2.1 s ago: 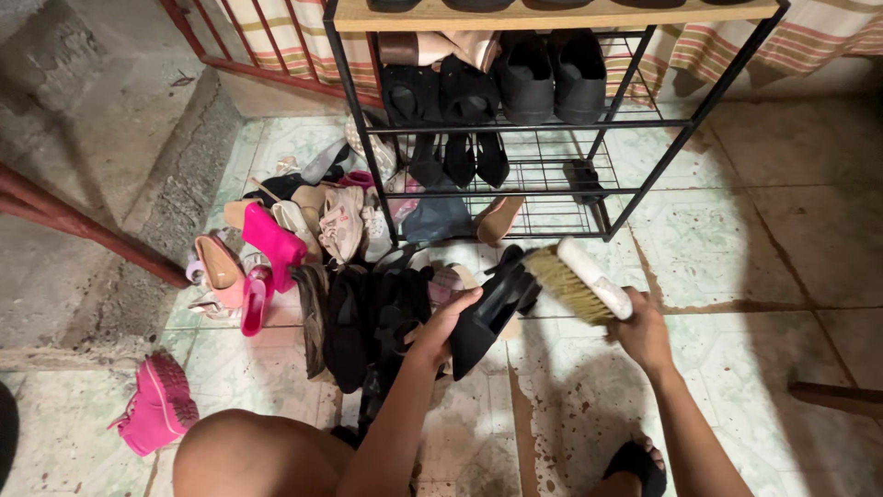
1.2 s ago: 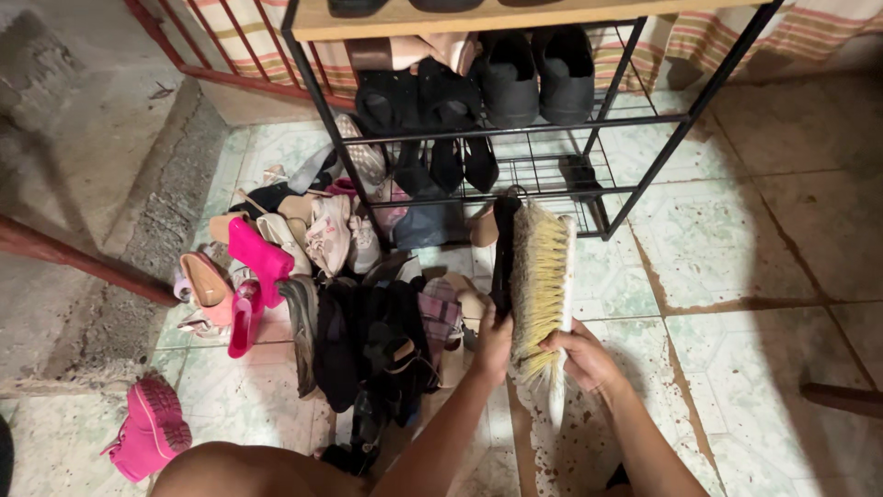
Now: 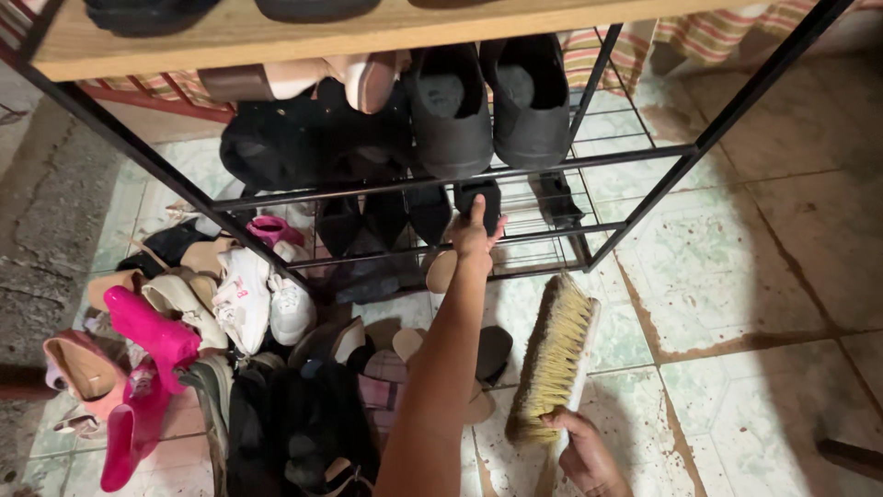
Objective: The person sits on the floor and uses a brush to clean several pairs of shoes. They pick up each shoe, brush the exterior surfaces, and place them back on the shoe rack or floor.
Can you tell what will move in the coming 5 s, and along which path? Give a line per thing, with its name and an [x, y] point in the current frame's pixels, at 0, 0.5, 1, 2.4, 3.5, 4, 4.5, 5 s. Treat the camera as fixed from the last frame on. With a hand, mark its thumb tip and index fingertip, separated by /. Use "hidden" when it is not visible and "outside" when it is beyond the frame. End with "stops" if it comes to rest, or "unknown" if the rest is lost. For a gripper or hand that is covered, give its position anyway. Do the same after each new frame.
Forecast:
white hand brush with yellow bristles: [556, 366] [561, 373] [562, 375] [461, 421] [496, 452] [526, 446] outside outside
black pointed high-heel shoe: [477, 200] [484, 205] [478, 202] [450, 250] stops
black block-heel sandal with ankle strap: [326, 435] [326, 435] [326, 435] [320, 448] [324, 427] [344, 435] [339, 476] [344, 489]
left hand: [481, 197]/[479, 206] [479, 203]/[482, 209] [488, 206]/[483, 213] [293, 456]/[272, 450] [293, 404]/[293, 380] [292, 412]/[315, 391] [321, 424]/[345, 429] [316, 411]/[349, 440]
right hand: [552, 421]/[540, 411] [557, 424]/[548, 413] [556, 423]/[548, 415] [461, 461]/[456, 450] outside/[494, 470] outside/[567, 464] outside outside

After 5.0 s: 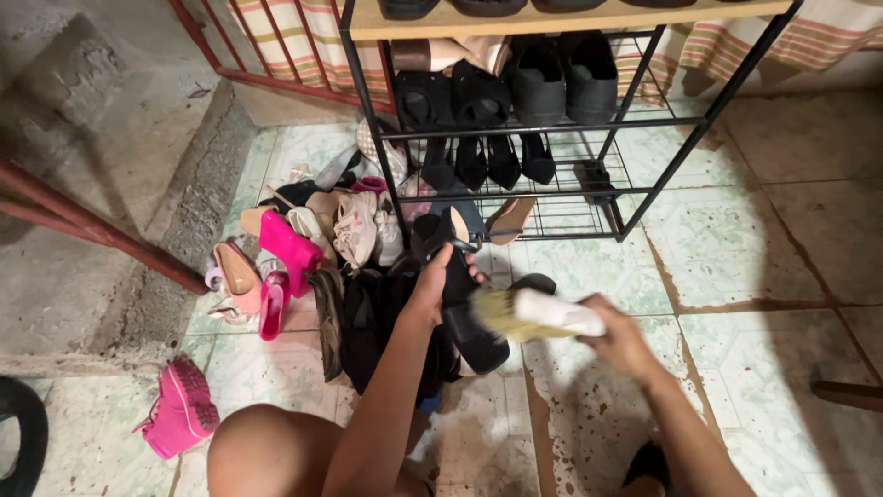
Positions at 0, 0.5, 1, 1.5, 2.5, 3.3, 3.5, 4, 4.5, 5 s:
white hand brush with yellow bristles: [542, 315] [536, 320] [549, 269] [611, 251] [610, 258] [515, 292] [591, 258] [548, 288] [530, 303] [552, 285]
black block-heel sandal with ankle strap: [461, 297] [467, 295] [485, 332] [515, 278] [514, 282] [502, 317] [501, 301] [477, 278] [475, 262] [472, 257]
left hand: [451, 241]/[470, 261] [472, 257]/[486, 275] [507, 282]/[505, 287] [506, 304]/[499, 302] [486, 303]/[485, 294] [501, 264]/[504, 257] [501, 269]/[513, 264] [428, 234]/[494, 243] [420, 230]/[485, 233] [412, 228]/[472, 221]
right hand: [570, 337]/[565, 323] [573, 338]/[563, 324] [573, 310]/[582, 289] [630, 291]/[634, 275] [646, 298]/[649, 277] [566, 320]/[574, 303] [624, 302]/[632, 272] [594, 322]/[589, 289] [581, 321]/[572, 307] [598, 318]/[592, 301]

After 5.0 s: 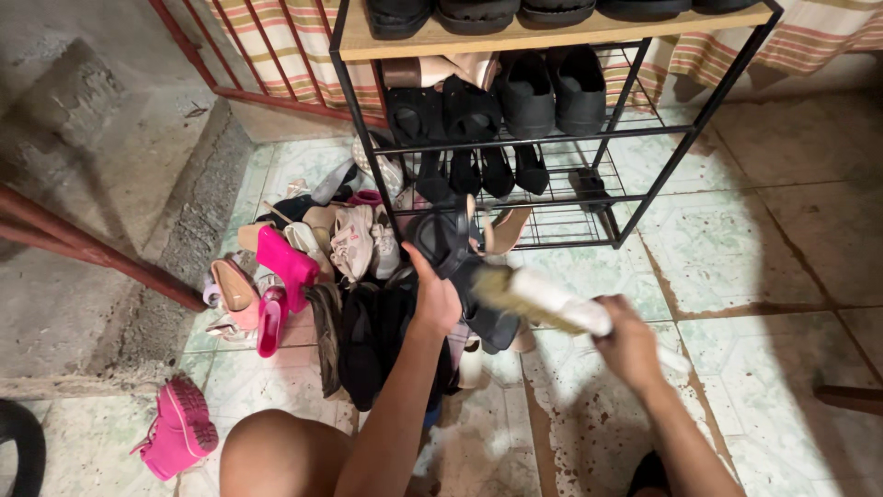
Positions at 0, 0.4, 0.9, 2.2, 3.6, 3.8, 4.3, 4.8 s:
white hand brush with yellow bristles: [546, 300] [575, 296] [545, 291] [533, 333] [609, 274] [608, 273] [599, 279] [638, 255]
black block-heel sandal with ankle strap: [466, 273] [478, 276] [468, 230] [518, 276] [495, 315] [496, 309] [523, 291] [556, 271]
left hand: [406, 247]/[465, 239] [404, 249]/[470, 242] [478, 262]/[487, 253] [502, 287]/[516, 300] [498, 298]/[504, 314] [493, 304]/[500, 315] [523, 285]/[514, 273] [548, 297]/[541, 267]
right hand: [593, 332]/[586, 314] [580, 345]/[559, 329] [550, 347]/[550, 309] [573, 337]/[571, 325] [631, 321]/[641, 292] [635, 320]/[642, 291] [585, 341]/[573, 310] [599, 314]/[598, 287]

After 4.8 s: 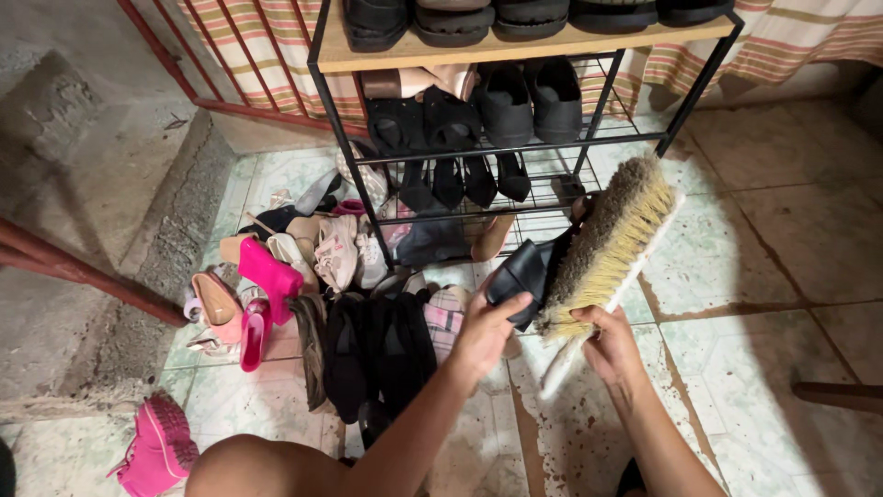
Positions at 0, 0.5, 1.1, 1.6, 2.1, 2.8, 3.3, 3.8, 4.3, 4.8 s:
white hand brush with yellow bristles: [614, 255] [538, 291] [566, 267] [578, 285] [571, 292] [582, 259] [627, 266] [653, 259] [680, 260] [659, 274]
black block-heel sandal with ankle strap: [535, 273] [470, 288] [491, 287] [488, 290] [486, 303] [485, 282] [488, 286] [531, 288] [556, 285] [571, 201]
left hand: [527, 299]/[521, 270] [483, 289]/[487, 276] [473, 297]/[468, 282] [466, 303]/[474, 280] [454, 307]/[470, 288] [452, 293]/[459, 271] [450, 294]/[456, 286] [486, 305]/[493, 289] [512, 308]/[513, 302] [553, 225]/[549, 221]
right hand: [578, 315]/[577, 288] [579, 333]/[569, 300] [583, 310]/[589, 285] [600, 322]/[598, 299] [602, 325]/[602, 301] [600, 309]/[606, 284] [625, 311]/[627, 288] [622, 307]/[616, 295] [649, 301]/[641, 284] [635, 305]/[630, 297]

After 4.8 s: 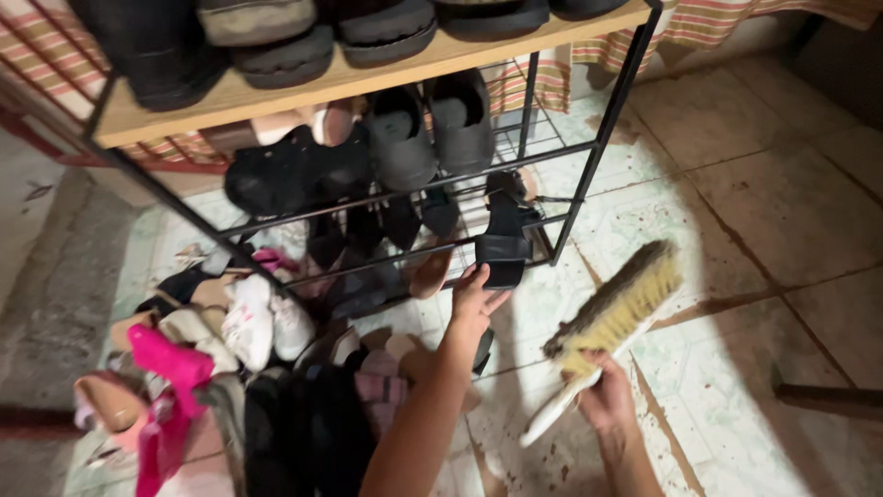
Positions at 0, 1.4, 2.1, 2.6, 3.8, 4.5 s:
white hand brush with yellow bristles: [614, 315] [562, 317] [477, 370] [454, 387] [487, 380] [474, 382]
black block-heel sandal with ankle strap: [505, 235] [503, 196] stops
black suede flat shoe: hidden hidden [317, 447] [317, 447] [328, 420] [353, 404]
left hand: [486, 268]/[484, 262] [510, 242]/[496, 226] [430, 361]/[428, 366] [303, 464]/[283, 459] [350, 454]/[312, 437] [390, 447]/[372, 423]
right hand: [590, 357]/[584, 345] [550, 361]/[543, 357] [475, 412]/[469, 408] [457, 428]/[453, 429] [488, 417]/[486, 408] [479, 419]/[476, 414]

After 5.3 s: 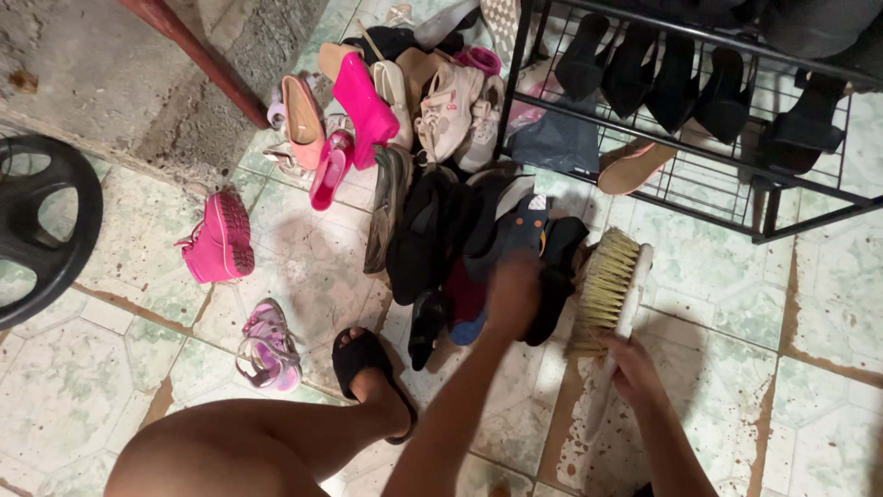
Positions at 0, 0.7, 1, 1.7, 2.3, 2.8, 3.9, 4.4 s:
white hand brush with yellow bristles: [611, 297] [611, 288] [643, 271] [772, 312] [629, 301] [645, 319] [686, 324] [709, 328]
black suede flat shoe: [557, 273] [557, 273] [567, 272] [621, 308] [559, 275] [573, 270] [602, 263] [610, 273]
left hand: [532, 281]/[539, 267] [436, 252]/[422, 230] [547, 284]/[549, 245] [580, 294]/[586, 280] [553, 279]/[562, 264] [538, 277]/[562, 272] [557, 284]/[584, 279] [561, 288]/[585, 286]
right hand: [604, 336]/[599, 322] [596, 324]/[594, 320] [625, 314]/[613, 300] [715, 353]/[708, 330] [638, 377]/[666, 343] [665, 388]/[678, 353] [712, 404]/[716, 368] [722, 405]/[737, 374]

